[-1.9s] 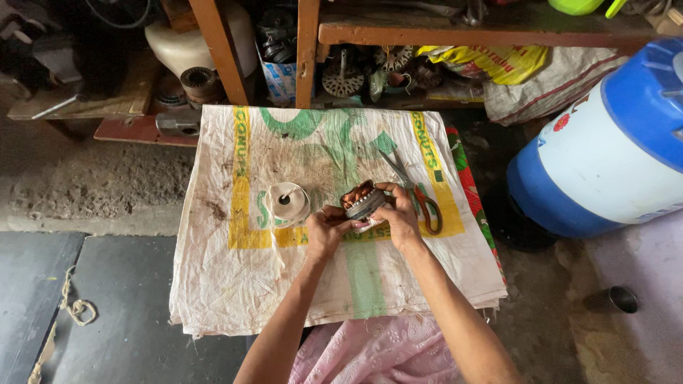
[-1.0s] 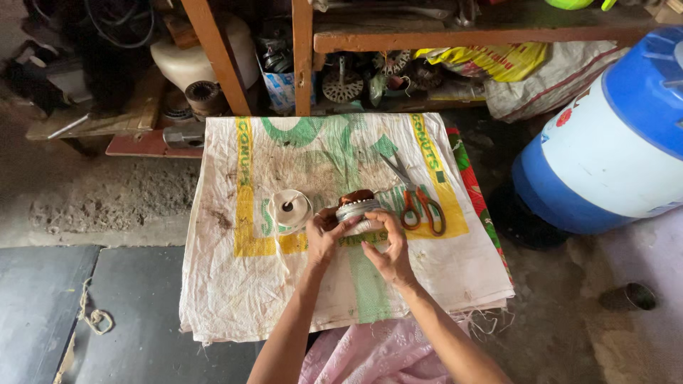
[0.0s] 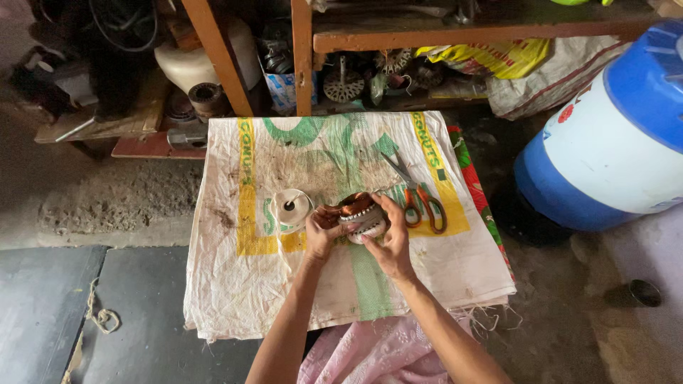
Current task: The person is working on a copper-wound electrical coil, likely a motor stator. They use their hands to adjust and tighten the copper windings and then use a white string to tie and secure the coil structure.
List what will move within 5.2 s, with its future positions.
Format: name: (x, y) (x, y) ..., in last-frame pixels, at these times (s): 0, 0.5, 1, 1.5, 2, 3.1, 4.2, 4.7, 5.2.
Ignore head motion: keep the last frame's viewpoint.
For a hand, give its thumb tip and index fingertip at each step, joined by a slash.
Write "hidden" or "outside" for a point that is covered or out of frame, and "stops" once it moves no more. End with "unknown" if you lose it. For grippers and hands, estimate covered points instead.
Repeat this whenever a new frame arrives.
left hand: (351, 224)/(340, 211) (349, 220)/(339, 202) (351, 219)/(340, 208) (350, 216)/(331, 208) (346, 209)/(333, 198) (347, 212)/(327, 197) (354, 211)/(334, 200) (356, 213)/(348, 202) (353, 212)/(338, 200)
right hand: (361, 235)/(383, 197) (358, 241)/(380, 203) (380, 222)/(393, 195) (366, 224)/(370, 203) (361, 223)/(393, 195) (366, 224)/(377, 204) (371, 223)/(378, 199) stops

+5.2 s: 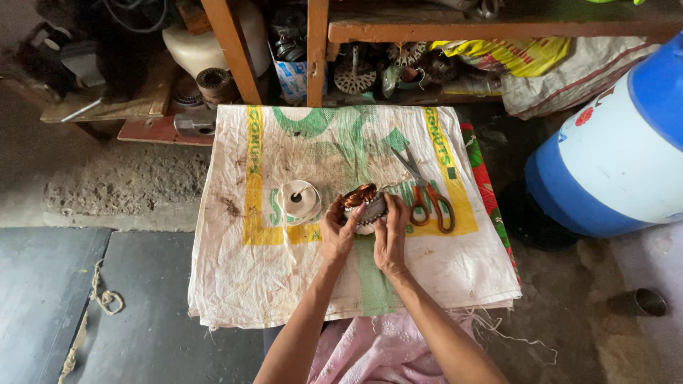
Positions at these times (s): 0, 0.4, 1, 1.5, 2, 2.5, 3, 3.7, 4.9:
copper-wound motor stator: (365, 207) (364, 209) (365, 208) (364, 206) (364, 206) (362, 206) (363, 207) (361, 207) (349, 212)
left hand: (361, 207)/(345, 195) (362, 210)/(352, 198) (362, 210)/(340, 194) (359, 208)/(346, 194) (363, 209)/(342, 194) (357, 208)/(334, 195) (356, 209)/(330, 195) (356, 210)/(330, 195) (352, 215)/(325, 189)
right hand: (381, 218)/(388, 195) (379, 219)/(388, 195) (380, 217)/(388, 195) (377, 219)/(387, 193) (379, 218)/(387, 194) (375, 221)/(387, 192) (375, 220)/(387, 193) (373, 221)/(385, 195) (351, 244)/(358, 221)

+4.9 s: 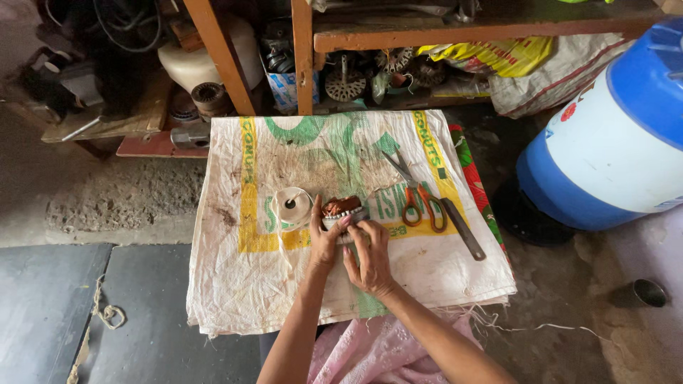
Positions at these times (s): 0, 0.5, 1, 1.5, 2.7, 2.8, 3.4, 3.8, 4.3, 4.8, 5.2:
copper-wound motor stator: (344, 217) (348, 218) (361, 214) (362, 209) stops
left hand: (346, 219)/(320, 196) (348, 226)/(319, 187) (362, 225)/(317, 184) (362, 216)/(329, 191) (355, 209)/(337, 194) (356, 209)/(337, 193) (356, 211)/(341, 195) stops
right hand: (346, 248)/(352, 224) (359, 238)/(373, 206) (361, 233)/(386, 207) (375, 221)/(381, 199) (368, 219)/(364, 199) (369, 220)/(364, 199) (368, 222)/(365, 200) (368, 220)/(364, 200) (368, 220)/(364, 200) (367, 219)/(364, 199) (374, 210)/(370, 192)

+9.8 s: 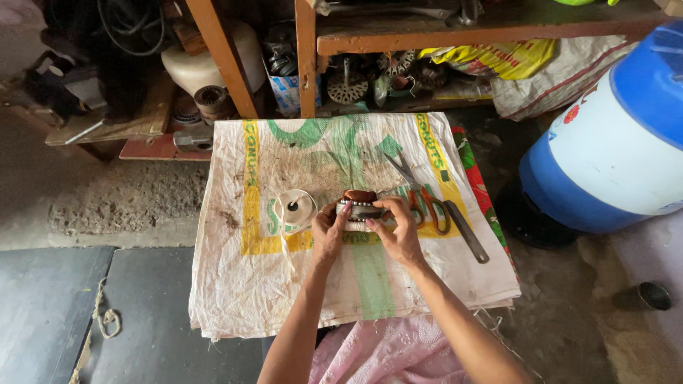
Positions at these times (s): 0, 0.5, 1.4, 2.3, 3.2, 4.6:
left hand: (347, 206)/(347, 198) (358, 213)/(342, 197) (364, 216)/(357, 201) (359, 207)/(357, 202) (361, 201)/(345, 197) (345, 199)/(345, 195)
right hand: (367, 219)/(376, 203) (366, 221)/(370, 206) (387, 202)/(387, 192) (377, 212)/(379, 195) (380, 213)/(380, 197) (363, 229)/(386, 198)

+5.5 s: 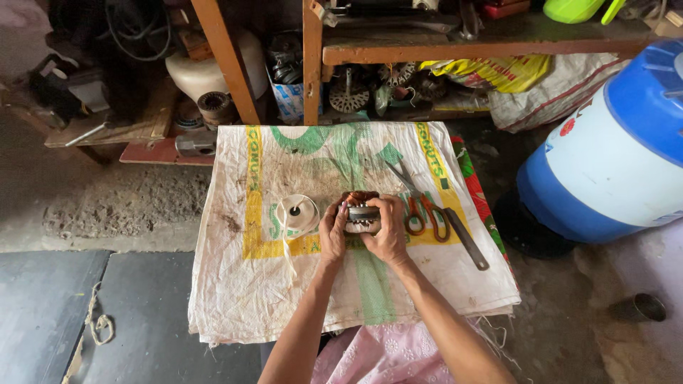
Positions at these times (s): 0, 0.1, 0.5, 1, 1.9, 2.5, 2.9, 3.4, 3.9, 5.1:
left hand: (344, 208)/(346, 196) (344, 208)/(345, 196) (342, 205)/(343, 194) (348, 212)/(333, 195) (356, 219)/(328, 192) (348, 212)/(325, 192) (348, 215)/(318, 192) (348, 217)/(309, 196) (357, 233)/(322, 190) (382, 231)/(334, 181)
right hand: (365, 228)/(371, 201) (365, 227)/(372, 201) (363, 223)/(368, 200) (353, 229)/(368, 201) (362, 229)/(377, 204) (361, 228)/(375, 204) (358, 229)/(373, 206) (357, 231)/(382, 201) (361, 246)/(390, 194) (377, 233)/(380, 174)

